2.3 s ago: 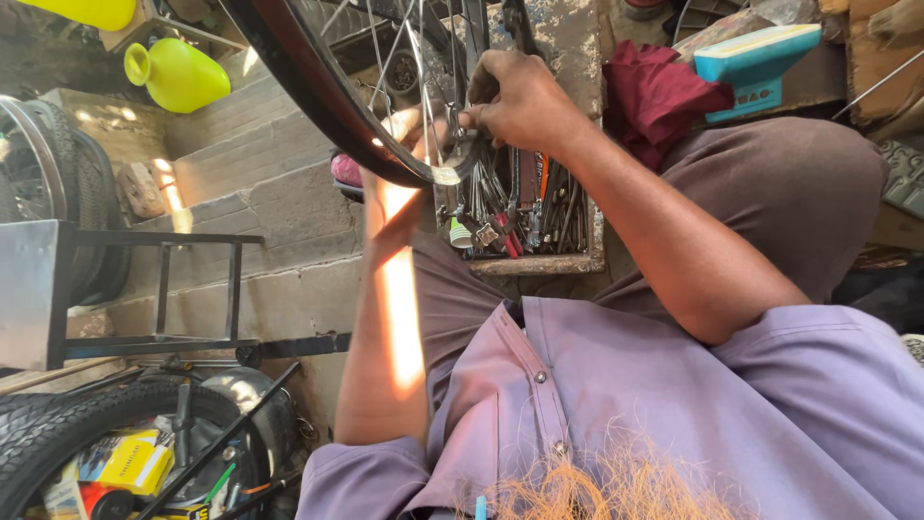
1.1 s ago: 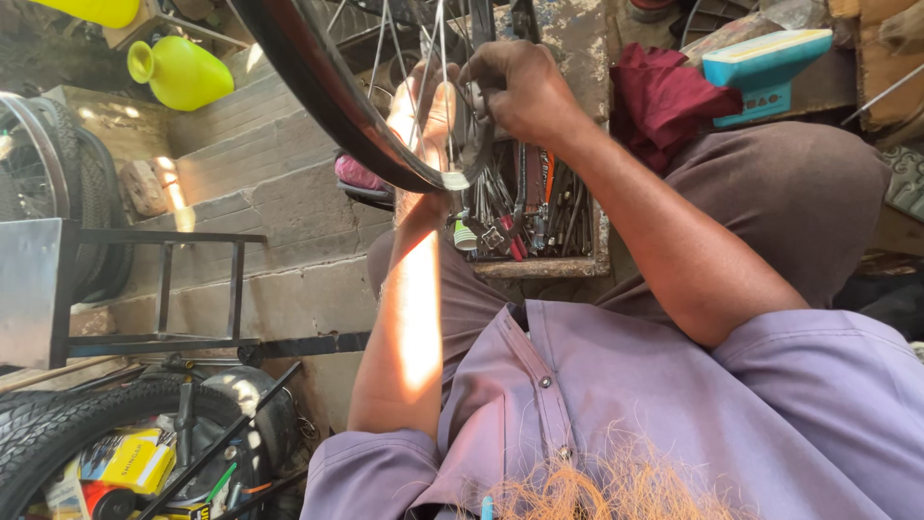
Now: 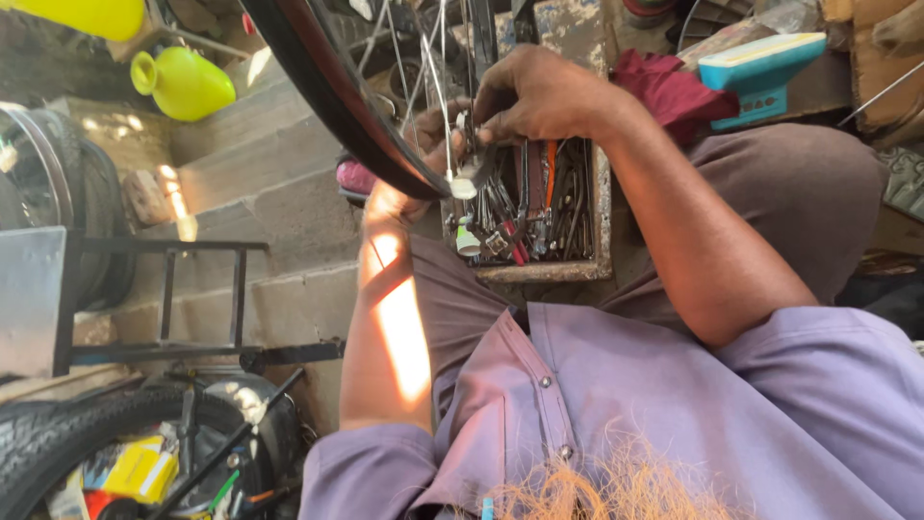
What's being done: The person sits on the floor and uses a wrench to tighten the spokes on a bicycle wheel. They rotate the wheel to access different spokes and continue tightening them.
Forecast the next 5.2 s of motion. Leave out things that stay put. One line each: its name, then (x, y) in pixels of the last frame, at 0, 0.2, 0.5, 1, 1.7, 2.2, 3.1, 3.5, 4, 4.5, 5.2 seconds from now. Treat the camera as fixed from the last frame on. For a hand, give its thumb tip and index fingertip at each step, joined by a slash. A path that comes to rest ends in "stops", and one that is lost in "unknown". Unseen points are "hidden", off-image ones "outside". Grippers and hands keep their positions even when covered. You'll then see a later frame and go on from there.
black spoked bicycle wheel: (390, 79) (387, 82) (383, 79) (415, 94) (473, 63) (475, 68) (481, 78) (484, 83) (485, 87) (485, 91) (482, 95)
small round metal spoke wrench: (469, 130) (469, 125) (461, 117) (516, 65) (527, 46) (532, 48) (538, 55) (539, 58) (540, 62) (541, 66) (540, 70)
left hand: (460, 135)/(464, 106) (471, 133)/(462, 110) (407, 91)/(400, 67) (416, 150)/(415, 152) (474, 173)/(457, 150) (475, 165)/(458, 146) (484, 169)/(463, 147) (487, 173)/(466, 150) (489, 177)/(466, 151) (489, 179)/(468, 153) (496, 175)/(493, 160)
right hand: (485, 135)/(483, 116) (488, 131)/(482, 108) (478, 119)/(482, 108) (526, 68)/(537, 59) (529, 48)/(539, 39) (533, 52)/(543, 41) (540, 59)/(551, 52) (541, 62)/(552, 56) (542, 64)/(553, 59) stops

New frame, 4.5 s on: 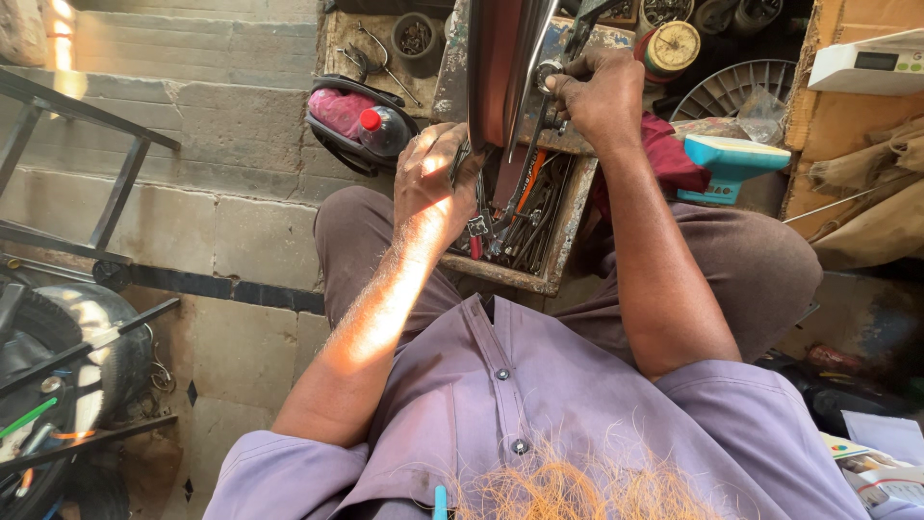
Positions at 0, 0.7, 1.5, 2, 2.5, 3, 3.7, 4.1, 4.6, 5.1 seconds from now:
black spoked bicycle wheel: (505, 69) (503, 72) (474, 74) (439, 51) (424, 46) (422, 52) (400, 39) (401, 40) (411, 38) (419, 37)
small round metal spoke wrench: (549, 75) (547, 78) (538, 81) (526, 90) (483, 99) (478, 103) (501, 100) (482, 91) (477, 107) (478, 125)
left hand: (477, 158)/(467, 123) (487, 156)/(490, 140) (402, 71)/(418, 50) (475, 58)/(491, 58) (468, 72)/(475, 95) (478, 97)/(482, 93) (425, 120)/(423, 120) (424, 126)/(424, 130) (459, 109)/(454, 88) (486, 105)/(461, 95)
right hand: (549, 78)/(560, 76) (549, 80)/(558, 78) (545, 76)/(545, 71) (534, 88)/(523, 64) (493, 97)/(491, 86) (492, 105)/(502, 98) (500, 100)/(496, 87) (497, 94)/(488, 72) (487, 107)/(503, 103) (486, 138)/(492, 127)

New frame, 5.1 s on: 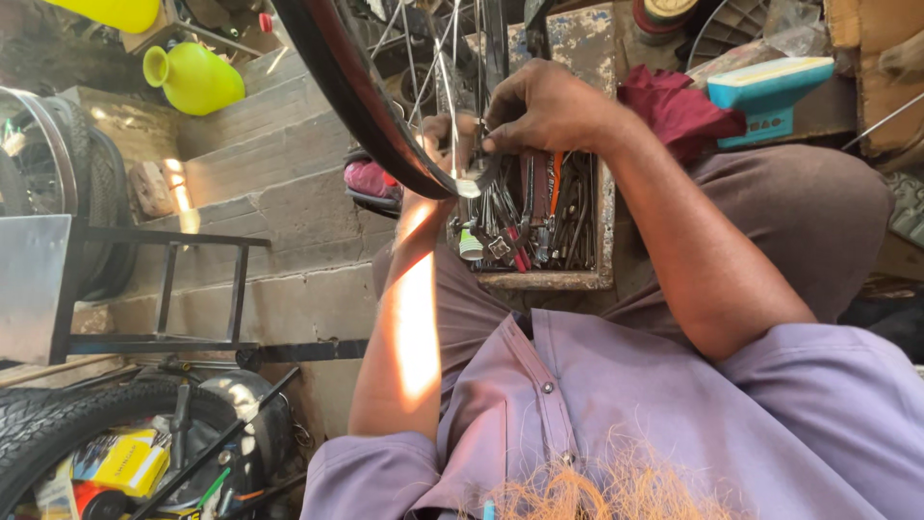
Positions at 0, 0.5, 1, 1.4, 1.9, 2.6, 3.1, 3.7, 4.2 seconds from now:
black spoked bicycle wheel: (397, 79) (404, 86) (411, 84) (413, 80) (446, 96) (494, 77) (478, 89) (482, 94) (427, 123)
small round metal spoke wrench: (479, 139) (514, 82) (491, 116) (493, 84) (533, 81) (540, 74) (542, 77) (543, 78) (543, 85)
left hand: (479, 117)/(459, 115) (440, 129)/(439, 113) (463, 122)/(463, 124) (423, 76)/(423, 61) (450, 163)/(452, 136) (491, 195)/(464, 166) (486, 181)/(465, 154) (485, 183)/(475, 169) (427, 148)/(409, 127)
right hand: (491, 149)/(495, 136) (514, 81)/(508, 76) (506, 117)/(490, 92) (494, 88)/(489, 60) (543, 79)/(540, 59) (539, 78)/(536, 58) (536, 77)/(536, 63) (540, 80)/(540, 61) (538, 83)/(534, 69)

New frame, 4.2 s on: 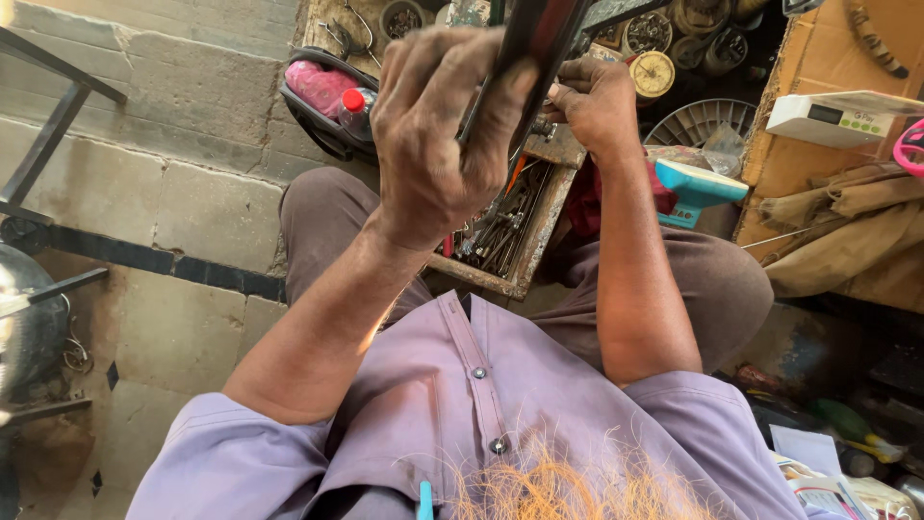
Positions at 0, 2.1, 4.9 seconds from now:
black spoked bicycle wheel: (537, 51) (535, 83) (517, 81)
left hand: (521, 77)/(512, 43) (514, 41)/(511, 18) (495, 90)/(489, 83)
right hand: (551, 85)/(551, 71) (539, 78)/(544, 49) (541, 98)/(542, 81)

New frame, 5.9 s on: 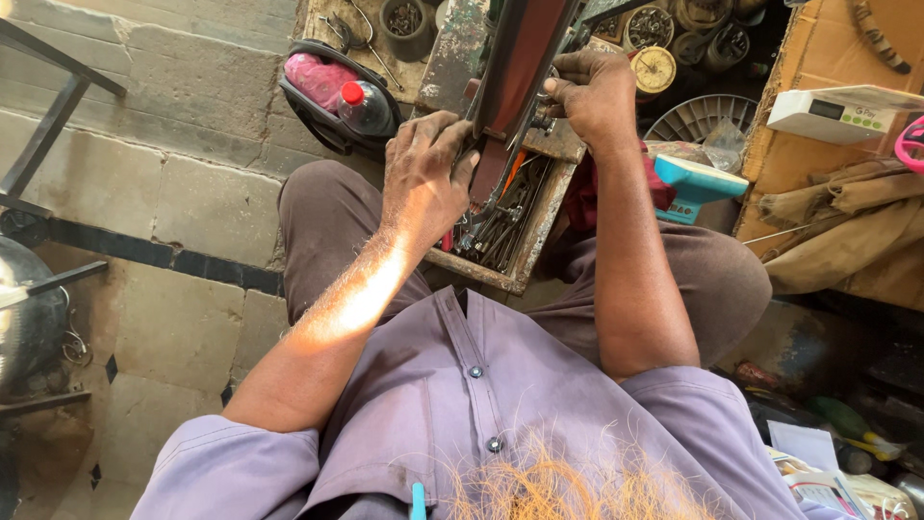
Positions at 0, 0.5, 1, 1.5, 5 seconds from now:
left hand: (471, 158)/(465, 122) (489, 145)/(481, 100) stops
right hand: (550, 82)/(553, 61) (554, 81)/(559, 60) (554, 82)/(554, 62) (549, 80)/(554, 61) (524, 73)/(529, 59)

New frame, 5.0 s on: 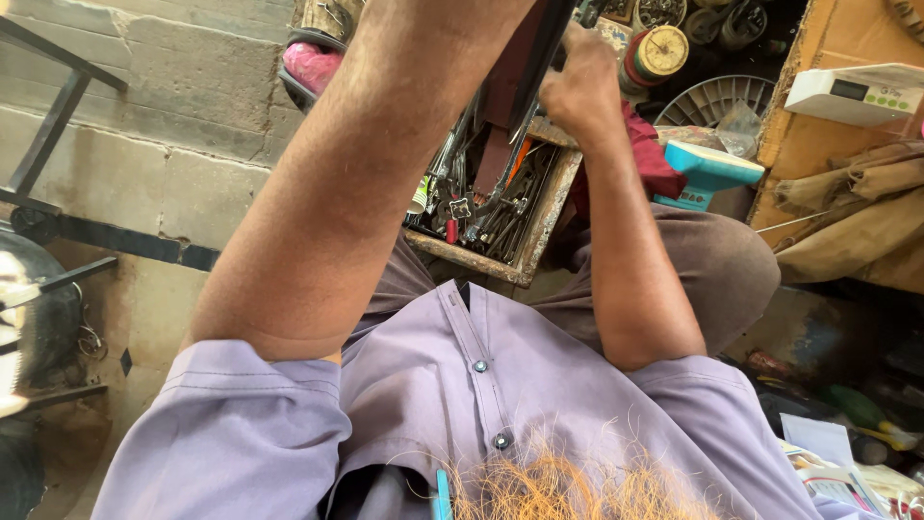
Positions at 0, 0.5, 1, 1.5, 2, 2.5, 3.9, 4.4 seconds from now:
right hand: (530, 54)/(535, 39) (537, 51)/(532, 22) (553, 63)/(553, 55) (554, 64)/(553, 54) (554, 66)/(552, 57) (556, 68)/(554, 59) (554, 71)/(551, 58) (553, 57)/(552, 49)

